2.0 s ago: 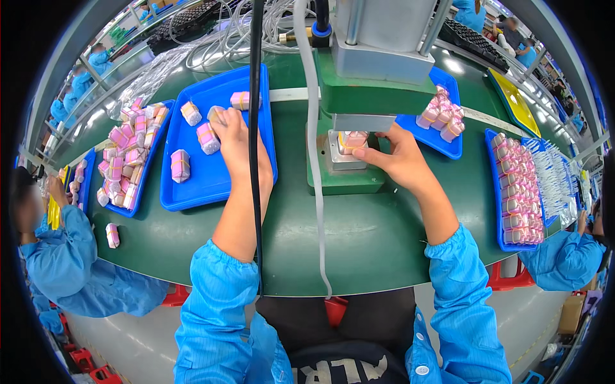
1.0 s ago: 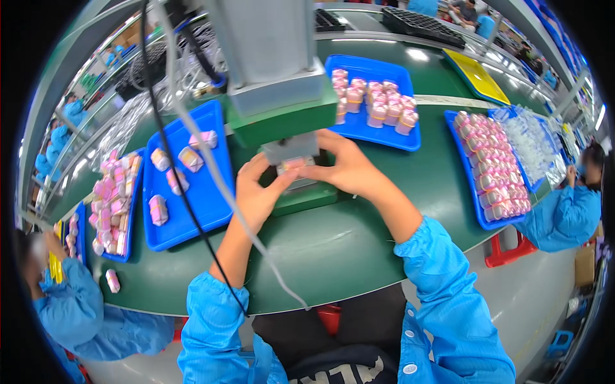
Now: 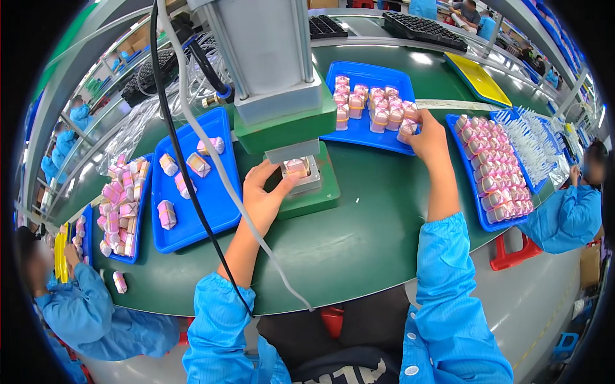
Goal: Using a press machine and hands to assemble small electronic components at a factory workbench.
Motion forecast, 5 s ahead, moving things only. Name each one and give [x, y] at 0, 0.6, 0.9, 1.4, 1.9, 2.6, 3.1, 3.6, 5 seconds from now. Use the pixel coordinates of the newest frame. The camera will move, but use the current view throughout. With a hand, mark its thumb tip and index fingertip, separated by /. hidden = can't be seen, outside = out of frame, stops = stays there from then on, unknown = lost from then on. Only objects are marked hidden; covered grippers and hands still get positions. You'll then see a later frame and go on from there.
pink and white banded component: [296, 168] [297, 174] [295, 169] [297, 168] [297, 169] [296, 170] [296, 169] [298, 175] [243, 152]
pink and white banded component: [407, 131] [400, 114] [382, 100] [384, 100] [382, 100] [382, 100] [380, 101] hidden [304, 164]
left hand: [296, 176]/[294, 164] [297, 178]/[293, 162] [298, 178]/[294, 163] [297, 177]/[293, 160] [299, 178]/[297, 163] [299, 178]/[296, 162] [298, 177]/[296, 163] [301, 180]/[298, 164] [235, 152]/[255, 140]
right hand: [404, 135]/[415, 117] [394, 121]/[407, 108] [374, 112]/[388, 93] [375, 110]/[388, 90] stops

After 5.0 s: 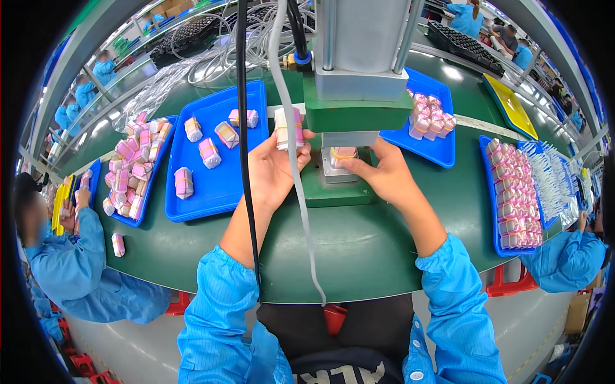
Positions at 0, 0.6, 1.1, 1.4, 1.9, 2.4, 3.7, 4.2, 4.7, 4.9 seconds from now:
pink and white banded component: [289, 128] [236, 121] [229, 98] stops
pink and white banded component: [343, 154] [342, 157] [342, 156] [342, 161] [339, 162] [331, 162] [335, 163] [337, 164] [338, 157] [339, 164]
left hand: [273, 127]/[297, 119] [220, 123]/[238, 113] [217, 124]/[207, 125] [266, 131]/[257, 114] [336, 171]/[332, 148] [334, 165]/[332, 153] [335, 167]/[334, 150] [337, 169]/[338, 156] stops
right hand: [343, 162]/[345, 139] [342, 166]/[341, 144] [343, 168]/[341, 145] [342, 168]/[341, 146] [343, 170]/[342, 146] [394, 136]/[396, 114] [408, 118]/[423, 107] [404, 120]/[416, 106] [407, 115]/[411, 107] [408, 114]/[411, 107]

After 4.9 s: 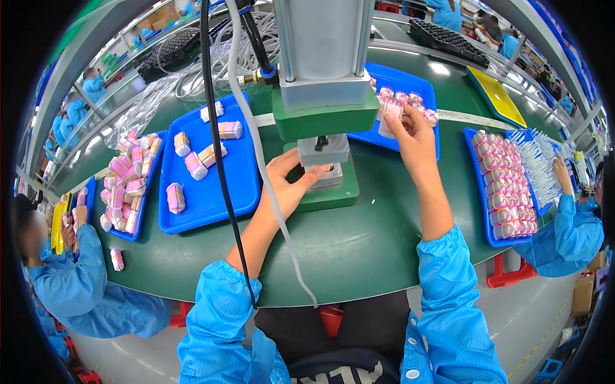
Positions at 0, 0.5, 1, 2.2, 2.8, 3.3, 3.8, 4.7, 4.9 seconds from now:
pink and white banded component: [321, 169] [321, 169] [320, 162] [320, 169] [320, 161] [283, 141] [266, 148] [244, 145] [217, 138]
pink and white banded component: [390, 120] [389, 120] [389, 120] [402, 114] [389, 117] [346, 148] [324, 159] [322, 160] [323, 168]
left hand: [321, 172]/[320, 157] [320, 173]/[320, 159] [319, 173]/[317, 155] [321, 174]/[321, 158] [321, 171]/[319, 153] [273, 142]/[293, 143] [252, 131]/[280, 129] [230, 138]/[255, 132] [199, 137]/[226, 129]
right hand: [386, 114]/[390, 107] [390, 111]/[388, 112] [386, 113]/[388, 110] [406, 107]/[411, 105] [388, 118]/[395, 105] [342, 155]/[344, 129] [324, 169]/[326, 143] [324, 169]/[324, 148] [325, 171]/[325, 151]

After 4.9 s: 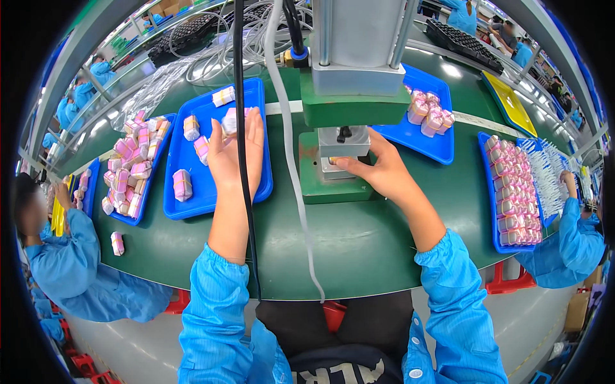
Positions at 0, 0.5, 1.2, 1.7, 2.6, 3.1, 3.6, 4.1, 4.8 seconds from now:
pink and white banded component: [232, 122] [199, 152] [204, 148] stops
pink and white banded component: [340, 160] [341, 153] [339, 152] [327, 153] [329, 153] [334, 158] stops
pink and white banded component: [431, 124] [431, 124] [431, 124] [431, 124] [427, 128] [424, 116] [407, 119] [403, 117] [401, 118]
left hand: [211, 120]/[241, 114] [213, 129]/[228, 118] [337, 167]/[331, 145] [328, 162]/[324, 152] [330, 162]/[327, 151] [336, 162]/[335, 153] stops
right hand: [342, 163]/[342, 143] [342, 164]/[342, 143] [343, 166]/[342, 144] [375, 148]/[372, 123] [422, 136]/[430, 117] [413, 124]/[428, 109] [399, 123]/[412, 107] [406, 112]/[406, 107] [403, 118]/[400, 107]

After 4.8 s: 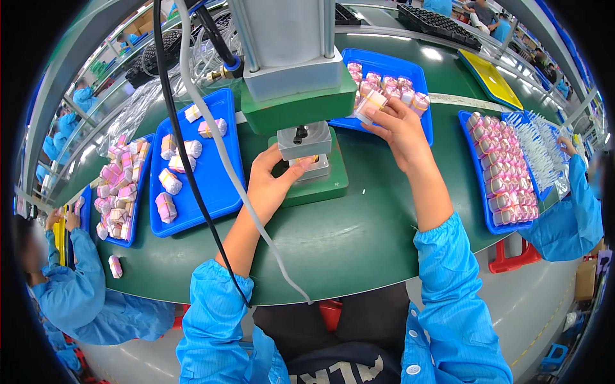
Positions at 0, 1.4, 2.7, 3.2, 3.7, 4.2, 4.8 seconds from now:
pink and white banded component: [305, 160] [304, 152] [235, 130] [197, 136] [206, 132] [216, 127] [217, 152]
pink and white banded component: [370, 107] [358, 112] [307, 151] [309, 157] [309, 151] stops
pink and white banded component: [189, 149] [189, 149] [189, 149] [184, 146] [178, 143] [185, 150] [185, 150]
left hand: [307, 163]/[305, 150] [307, 161]/[303, 145] [225, 137]/[241, 124] [174, 143]/[204, 128] [184, 142]/[195, 135] [234, 142]/[231, 133] [304, 165]/[300, 142]
right hand: [371, 107]/[369, 96] [357, 115]/[357, 99] [311, 162]/[310, 134] [310, 162]/[310, 140] stops

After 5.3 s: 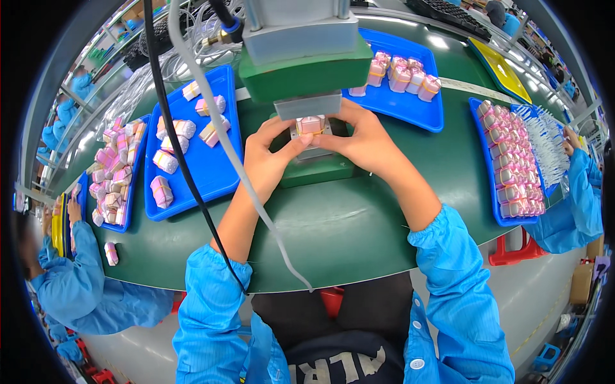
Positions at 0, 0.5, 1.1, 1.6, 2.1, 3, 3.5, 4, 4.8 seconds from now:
pink and white banded component: [309, 126] [302, 129] [309, 137] [307, 137] [302, 129] [301, 131] [305, 131] [306, 139] [310, 138]
pink and white banded component: [429, 88] [429, 88] [431, 89] [430, 94] [408, 97] [404, 89] stops
right hand: [315, 141]/[319, 120] [310, 142]/[312, 119] [426, 87]/[440, 68] [430, 99]/[438, 82] [397, 102]/[414, 83] [393, 99]/[408, 84] stops

